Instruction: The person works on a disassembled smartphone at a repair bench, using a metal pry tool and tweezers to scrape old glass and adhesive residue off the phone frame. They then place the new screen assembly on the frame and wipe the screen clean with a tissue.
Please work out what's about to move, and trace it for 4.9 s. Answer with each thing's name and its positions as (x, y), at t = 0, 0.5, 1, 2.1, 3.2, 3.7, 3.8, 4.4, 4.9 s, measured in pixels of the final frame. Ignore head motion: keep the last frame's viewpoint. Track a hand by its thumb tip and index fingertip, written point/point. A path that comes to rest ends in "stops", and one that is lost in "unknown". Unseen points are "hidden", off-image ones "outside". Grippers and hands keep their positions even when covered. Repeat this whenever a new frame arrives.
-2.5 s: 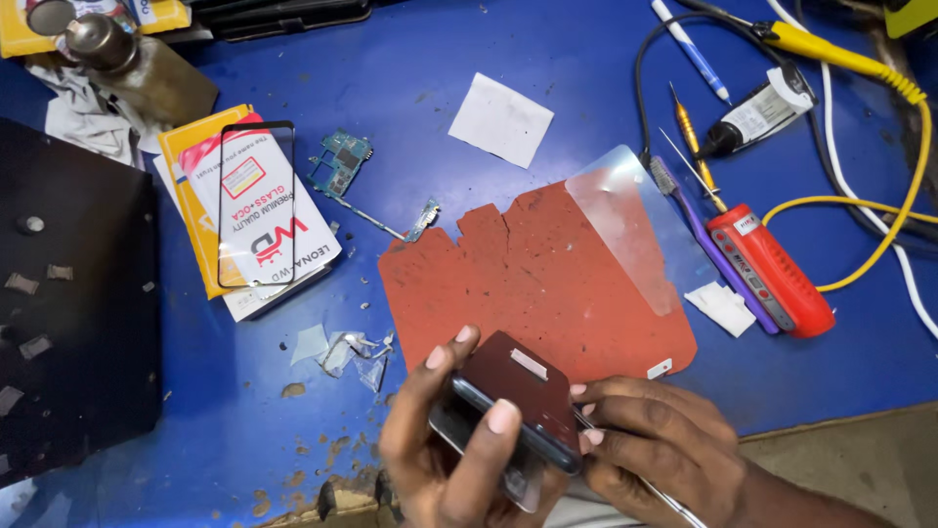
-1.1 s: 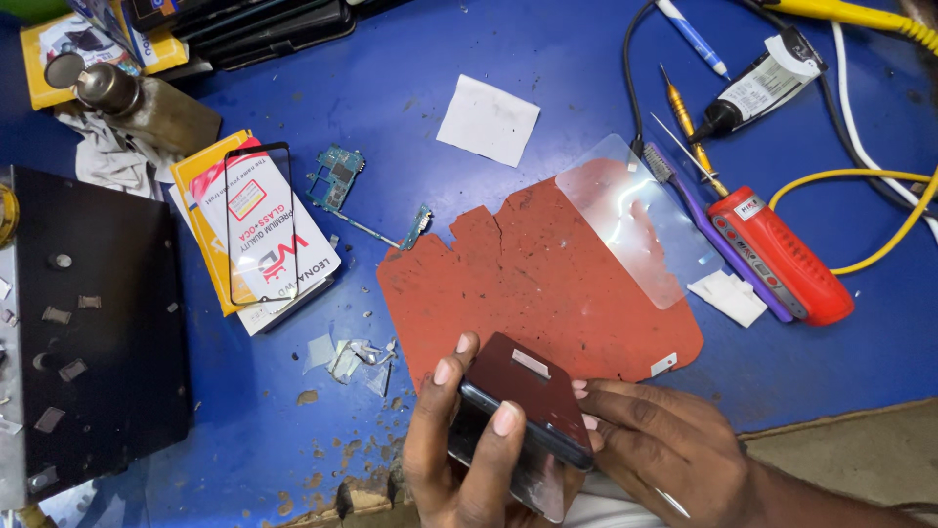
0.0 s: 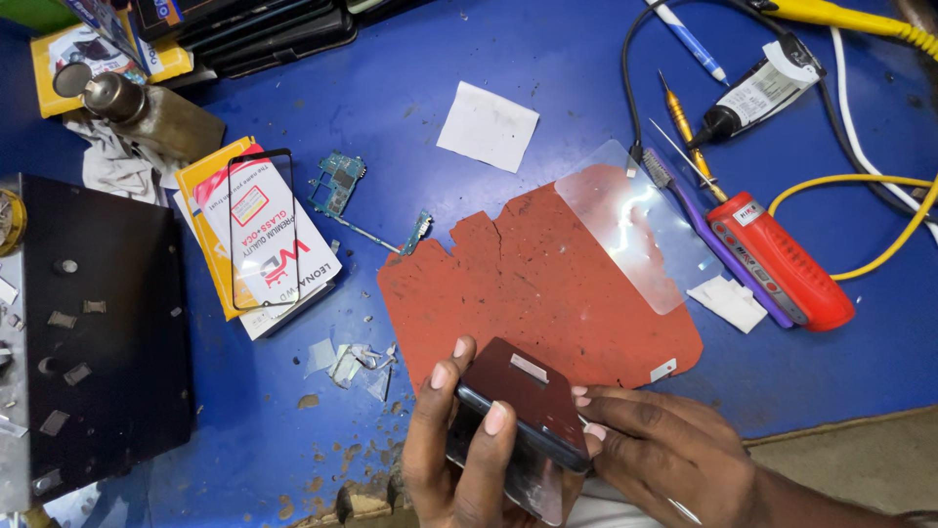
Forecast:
black smartphone frame: (523, 405) (526, 404) (537, 403) (548, 392) stops
phone screen assembly: (513, 471) (516, 470) (528, 469) (541, 455) stops
metal tweezers: (652, 484) (651, 483) (662, 480) (669, 469) stops
left hand: (581, 427)/(509, 408) (580, 425)/(514, 402) (579, 424)/(519, 405) (602, 408)/(526, 389) (606, 405)/(533, 384) (595, 404)/(527, 384) (602, 403)/(531, 382) (599, 403)/(525, 385) (608, 401)/(527, 383)
right hand: (584, 442)/(593, 420) (588, 443)/(594, 416) (597, 449)/(603, 420) (603, 437)/(612, 413) (604, 437)/(612, 409) (611, 430)/(619, 411) (610, 432)/(620, 409) (601, 434)/(613, 411) (599, 438)/(606, 405)

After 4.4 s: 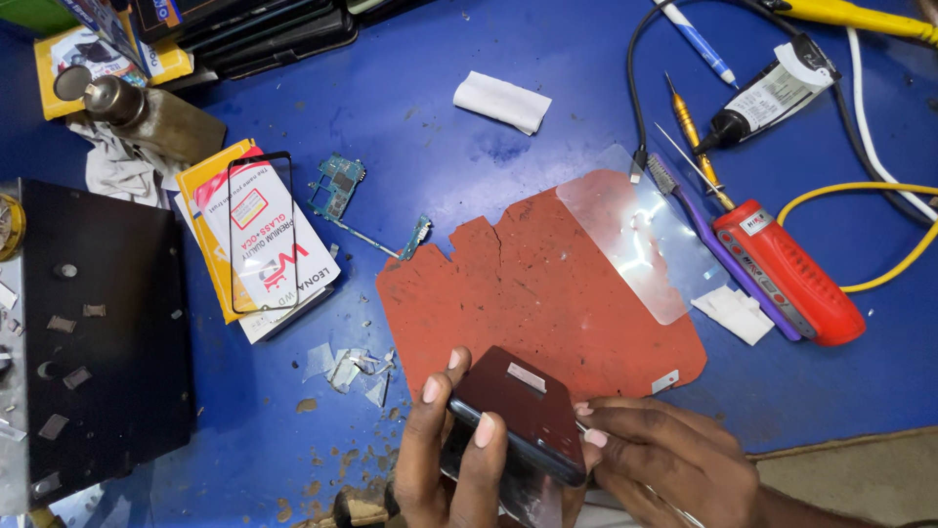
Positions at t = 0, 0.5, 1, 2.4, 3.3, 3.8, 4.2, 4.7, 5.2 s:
black smartphone frame: (517, 415) (518, 414) (515, 414) (513, 415) (510, 414) (511, 415) (510, 418) (496, 429) (506, 450)
phone screen assembly: (510, 483) (511, 480) (508, 480) (505, 481) (501, 482) (503, 481) (502, 485) (483, 495) (472, 513)
left hand: (578, 428)/(497, 415) (587, 427)/(498, 414) (569, 429)/(495, 414) (572, 426)/(491, 415) (570, 424)/(492, 412) (570, 429)/(494, 415) (537, 430)/(489, 407) (552, 456)/(472, 429) (573, 494)/(459, 466)
right hand: (583, 453)/(596, 431) (580, 457)/(588, 425) (581, 456)/(597, 437) (588, 457)/(590, 431) (588, 443)/(601, 435) (586, 440)/(590, 424) (586, 446)/(593, 431) (605, 461)/(608, 446) (609, 518)/(600, 391)

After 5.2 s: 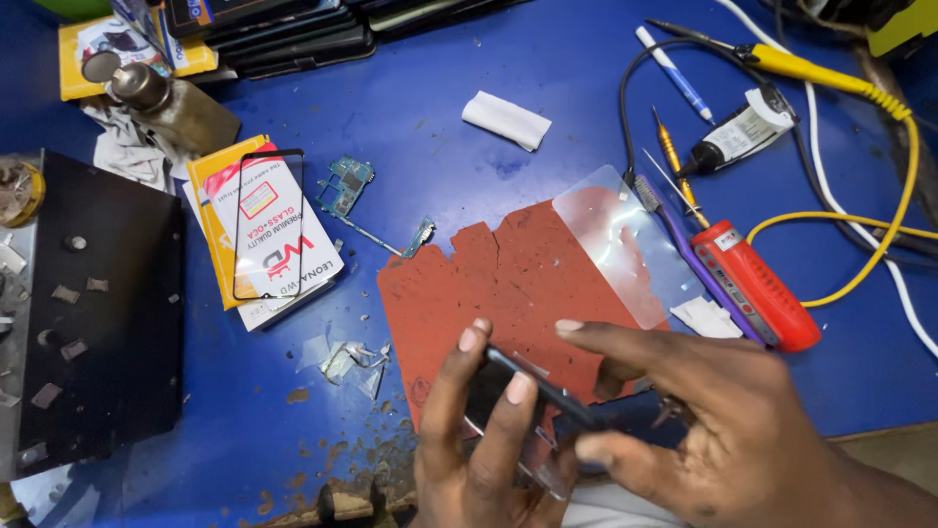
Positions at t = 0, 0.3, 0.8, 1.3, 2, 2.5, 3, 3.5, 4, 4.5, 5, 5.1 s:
black smartphone frame: (539, 390) (549, 322) (562, 318) (509, 335) (499, 339) (507, 336) (498, 335) (461, 316) (468, 309) (489, 313) (475, 313) (471, 313)
phone screen assembly: (516, 433) (487, 429) (434, 418) (369, 419) (359, 427) (367, 425) (376, 425) (358, 409) (362, 400) (373, 395) (371, 405) (369, 406)
metal tweezers: (667, 414) (688, 366) (709, 334) (658, 327) (667, 334) (637, 281) (664, 316) (463, 382) (454, 376) (455, 380) (456, 379) (470, 381)
left hand: (595, 429)/(516, 379) (566, 452)/(469, 389) (509, 470)/(388, 380) (441, 469)/(306, 364) (427, 452)/(342, 338) (449, 431)/(362, 330) (458, 405)/(365, 320) (434, 395)/(343, 310) (436, 394)/(349, 310) (446, 392)/(358, 311) (437, 394)/(356, 305) (435, 395)/(352, 304)
right hand: (625, 452)/(617, 347) (617, 334)/(624, 305) (653, 322)/(646, 258) (612, 351)/(620, 284) (621, 336)/(621, 289) (642, 295)/(639, 259) (631, 325)/(616, 300) (431, 361)/(429, 345) (413, 357)/(416, 354) (411, 366)/(416, 355) (420, 356)/(429, 346) (431, 349)/(439, 342)

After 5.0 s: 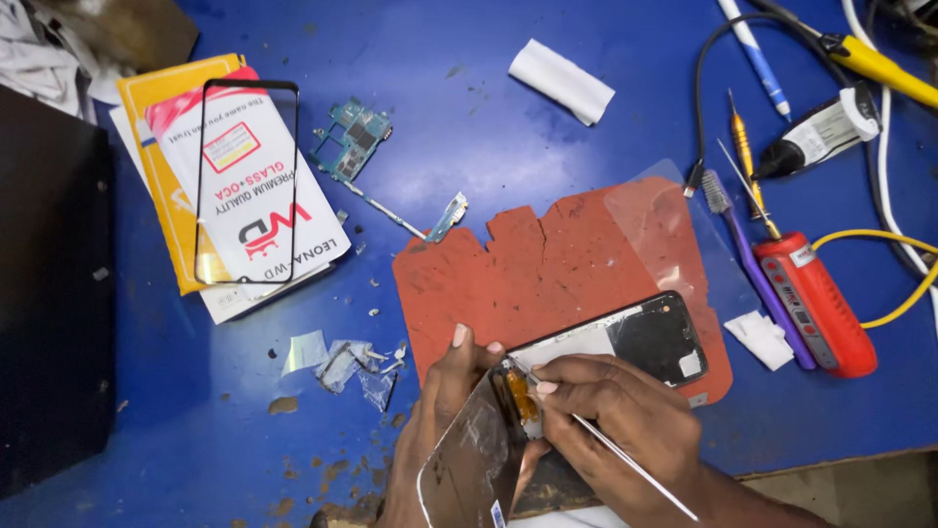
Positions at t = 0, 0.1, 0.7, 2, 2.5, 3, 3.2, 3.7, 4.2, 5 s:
black smartphone frame: (604, 349) (601, 349) (588, 349) (585, 366) (586, 366) (577, 371) (577, 370) (582, 369) (601, 363) (597, 364)
phone screen assembly: (472, 458) (472, 459) (472, 454) (467, 450) (472, 445) (461, 434) (463, 432) (469, 442) (483, 426) (489, 426)
metal tweezers: (602, 439) (620, 442) (642, 424) (747, 385) (762, 381) (784, 384) (786, 381) (783, 381) (796, 417) (767, 409)
left hand: (539, 437)/(454, 330) (537, 439)/(451, 330) (530, 435)/(453, 331) (465, 331)/(517, 364) (463, 323)/(471, 342) (446, 337)/(488, 360) (446, 335)/(491, 358) (456, 331)/(514, 354) (553, 413)/(500, 329) (543, 426)/(501, 365)
right hand: (540, 401)/(564, 395) (552, 391)/(573, 388) (575, 379)/(596, 377) (666, 334)/(694, 339) (690, 327)/(721, 329) (711, 324)/(739, 331) (708, 322)/(736, 326) (707, 327)/(733, 329) (719, 347)/(759, 361) (707, 339)/(741, 342)

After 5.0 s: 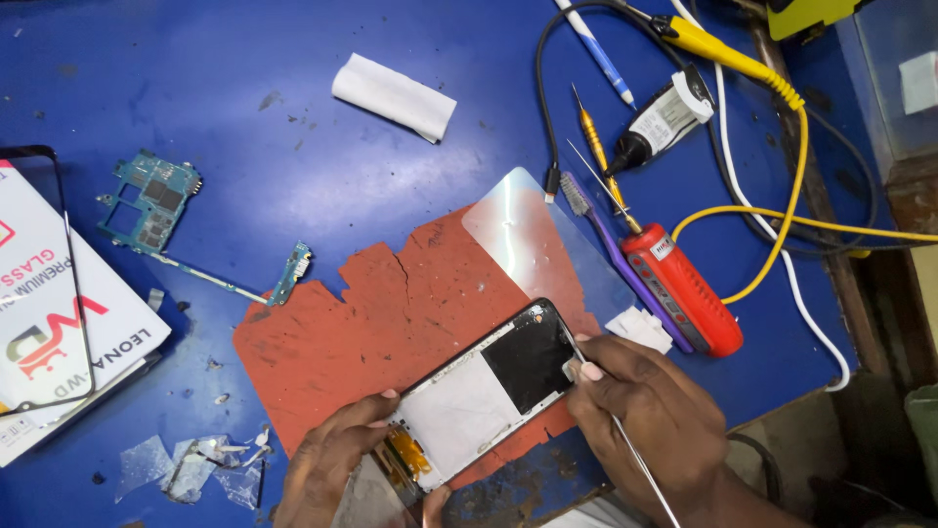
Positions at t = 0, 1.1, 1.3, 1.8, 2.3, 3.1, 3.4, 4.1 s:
phone screen assembly: (372, 496) (380, 493) (379, 488) (373, 491) (375, 491) (383, 494) (379, 501) (382, 514)
metal tweezers: (623, 437) (626, 394) (633, 381) (644, 389) (637, 404) (630, 389) (586, 424) (559, 460)
left hand: (437, 474)/(375, 426) (414, 473)/(375, 427) (400, 460)/(383, 419) (436, 472)/(370, 418) (435, 472)/(372, 425) (433, 474)/(390, 418) (433, 481)/(383, 428) (424, 478)/(376, 432)
right hand: (565, 368)/(592, 370) (567, 342)/(588, 344) (572, 336)/(590, 346) (580, 342)/(607, 349) (570, 349)/(592, 352) (562, 345)/(578, 344) (519, 374)/(538, 370) (493, 404)/(510, 401)

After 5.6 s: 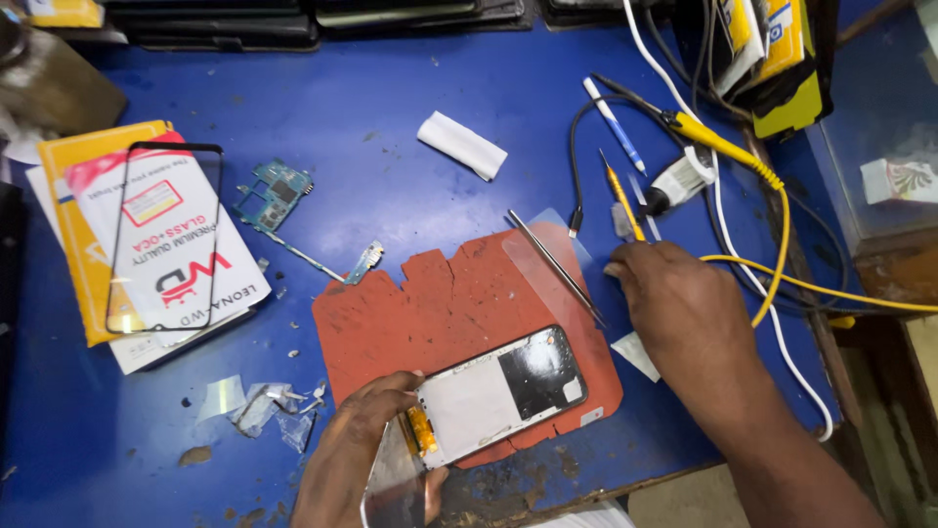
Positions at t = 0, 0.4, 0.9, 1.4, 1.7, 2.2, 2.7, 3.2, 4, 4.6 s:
black smartphone frame: (497, 396) (488, 400) (486, 400) (473, 407) (472, 403) (481, 403) (493, 397) stops
phone screen assembly: (393, 474) (369, 490) (369, 491) (378, 512) (372, 504) (368, 505) (369, 493) (363, 494) (368, 506) (362, 498)
purple toothbrush: (627, 235) (665, 296) (659, 301) (496, 377) (507, 356) (522, 353) (623, 324) (620, 334) (672, 384) (651, 388)
left hand: (434, 457)/(413, 399) (426, 463)/(399, 397) (425, 463)/(399, 402) (394, 503)/(384, 398) (413, 489)/(387, 387) (425, 471)/(402, 404) (434, 466)/(402, 403) (437, 459)/(400, 402) (439, 466)/(405, 402) (438, 464)/(397, 407)
right hand: (609, 274)/(621, 262) (642, 259)/(654, 243) (642, 270)/(667, 262) (495, 395)/(481, 372) (509, 382)/(515, 369) (521, 378)/(531, 361) (606, 334)/(622, 325) (608, 346)/(628, 334) (663, 408)/(676, 392) (653, 396)/(668, 375)

